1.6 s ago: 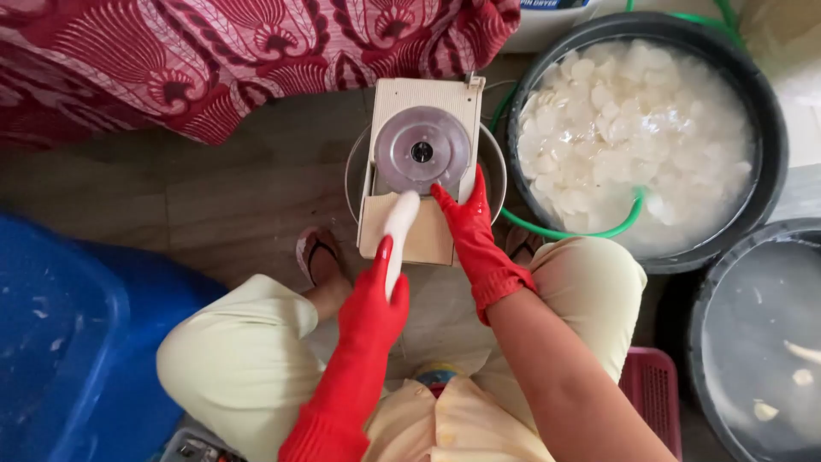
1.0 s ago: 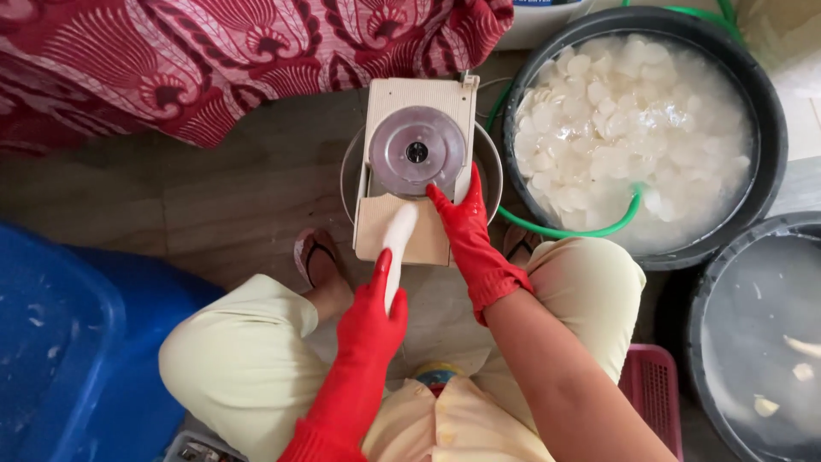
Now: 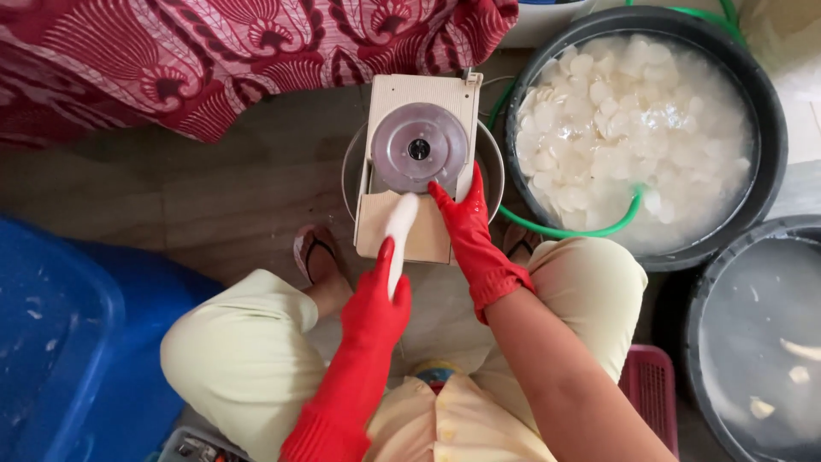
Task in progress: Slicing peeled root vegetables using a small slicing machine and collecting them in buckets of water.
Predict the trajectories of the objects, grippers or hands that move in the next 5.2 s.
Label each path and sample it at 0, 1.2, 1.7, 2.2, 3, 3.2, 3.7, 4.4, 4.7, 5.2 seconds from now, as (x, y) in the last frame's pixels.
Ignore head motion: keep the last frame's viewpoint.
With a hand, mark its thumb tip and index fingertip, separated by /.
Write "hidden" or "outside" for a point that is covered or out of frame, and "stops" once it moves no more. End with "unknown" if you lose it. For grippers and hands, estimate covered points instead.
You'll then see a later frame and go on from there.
peeled white root vegetable: (399, 239) (405, 195) (408, 193) (408, 196) (393, 241) (402, 231) (401, 233) (409, 183) (403, 227) (404, 227)
left hand: (403, 280)/(388, 241) (411, 230)/(398, 192) (415, 229)/(402, 191) (414, 230)/(401, 193) (399, 275)/(383, 234) (407, 270)/(392, 231) (405, 269)/(391, 232) (414, 217)/(402, 180) (406, 264)/(394, 227) (407, 264)/(395, 226)

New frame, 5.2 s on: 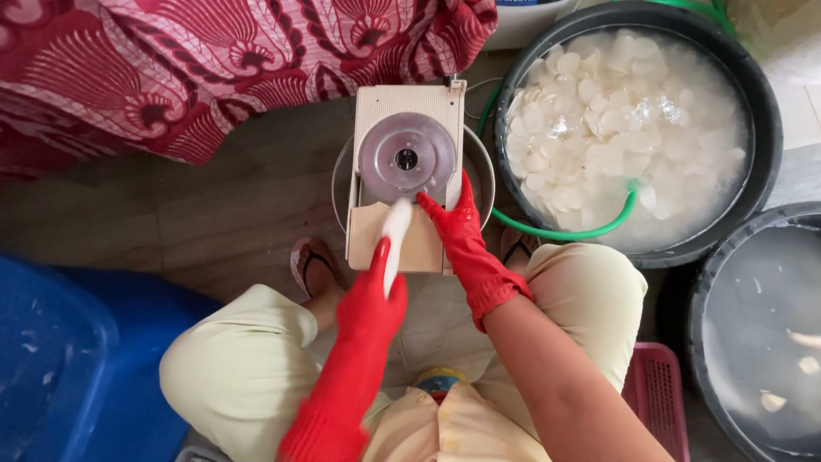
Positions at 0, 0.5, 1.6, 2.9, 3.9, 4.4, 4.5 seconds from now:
peeled white root vegetable: (394, 240) (396, 238) (402, 203) (403, 211) (399, 212) (399, 211) (401, 192)
left hand: (398, 277)/(385, 240) (404, 275)/(388, 238) (410, 233)/(395, 197) (412, 239)/(396, 210) (405, 242)/(390, 212) (406, 239)/(391, 210) (407, 216)/(391, 186)

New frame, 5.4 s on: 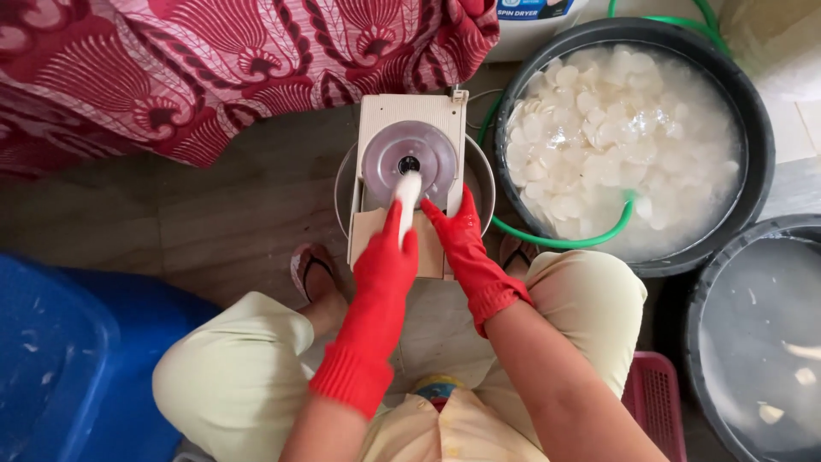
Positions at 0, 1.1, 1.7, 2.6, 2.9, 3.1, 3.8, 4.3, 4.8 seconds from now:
peeled white root vegetable: (407, 205) (401, 201) (399, 224) (407, 201) (402, 231) (407, 200) (398, 251) stops
left hand: (413, 231)/(399, 202) (404, 223)/(392, 195) (405, 254)/(391, 223) (412, 222)/(400, 195) (409, 258)/(397, 229) (413, 222)/(402, 193) (401, 281)/(391, 249) stops

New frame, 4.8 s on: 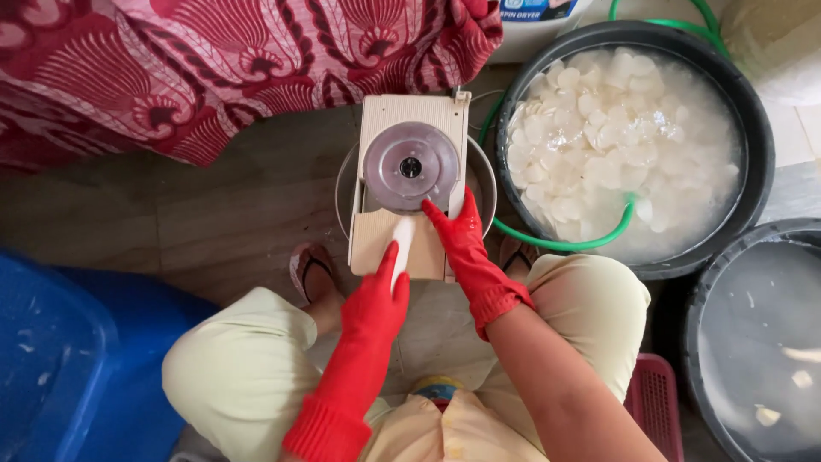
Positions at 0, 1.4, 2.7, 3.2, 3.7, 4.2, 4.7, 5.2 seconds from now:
peeled white root vegetable: (400, 248) (402, 237) (413, 192) (413, 191) (413, 188) (398, 241) (410, 212) (411, 212)
left hand: (404, 277)/(395, 245) (407, 266)/(397, 236) (420, 210)/(409, 182) (422, 211)/(410, 181) (419, 204)/(406, 178) (400, 262)/(391, 235) (417, 229)/(406, 214) (417, 230)/(409, 216)

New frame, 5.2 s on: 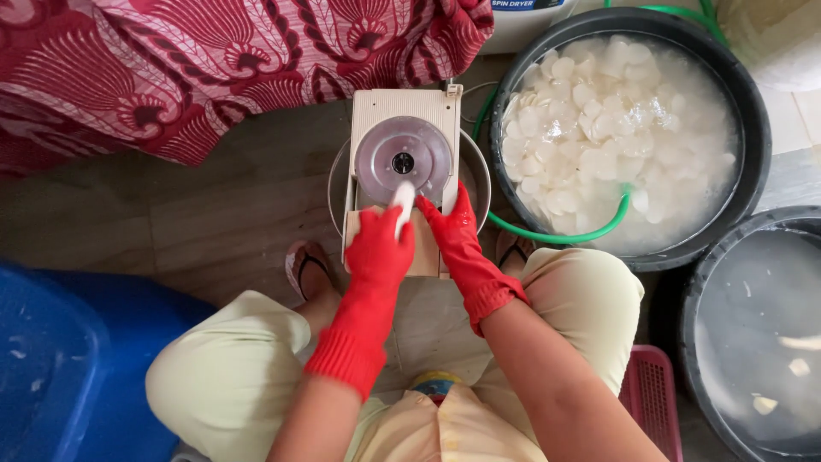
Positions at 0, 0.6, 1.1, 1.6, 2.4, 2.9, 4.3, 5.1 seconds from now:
peeled white root vegetable: (403, 207) (407, 184) (406, 183) (407, 186) (409, 182) (401, 196) (387, 208) (388, 253)
left hand: (409, 224)/(400, 211) (413, 200)/(404, 185) (414, 198)/(405, 182) (413, 202)/(405, 186) (416, 197)/(409, 182) (405, 210)/(401, 201) (394, 227)/(382, 196) (394, 275)/(382, 242)
right hand: (413, 196)/(454, 182) (413, 197)/(454, 182) (413, 197)/(453, 181) (414, 197)/(455, 183) (411, 257)/(444, 201) (417, 296)/(414, 226) (406, 289)/(407, 222) (407, 293)/(417, 213)

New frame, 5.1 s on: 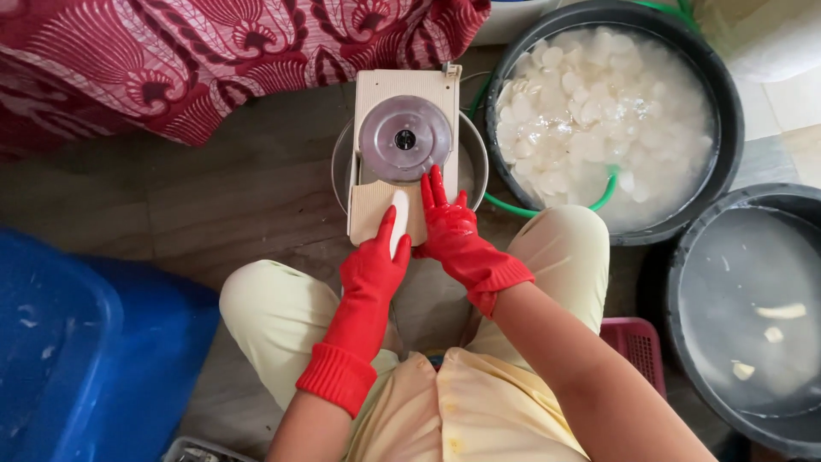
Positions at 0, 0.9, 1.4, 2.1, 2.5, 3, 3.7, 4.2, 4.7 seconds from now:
peeled white root vegetable: (399, 219) (408, 167) (407, 163) (413, 178) (407, 161) (407, 163) (408, 179) (411, 166) (417, 161)
left hand: (405, 239)/(393, 210) (418, 178)/(402, 154) (418, 176)/(402, 152) (421, 190)/(411, 160) (417, 174)/(403, 145) (416, 175)/(402, 148) (418, 190)/(405, 160) (421, 177)/(409, 151) (427, 171)/(415, 141)

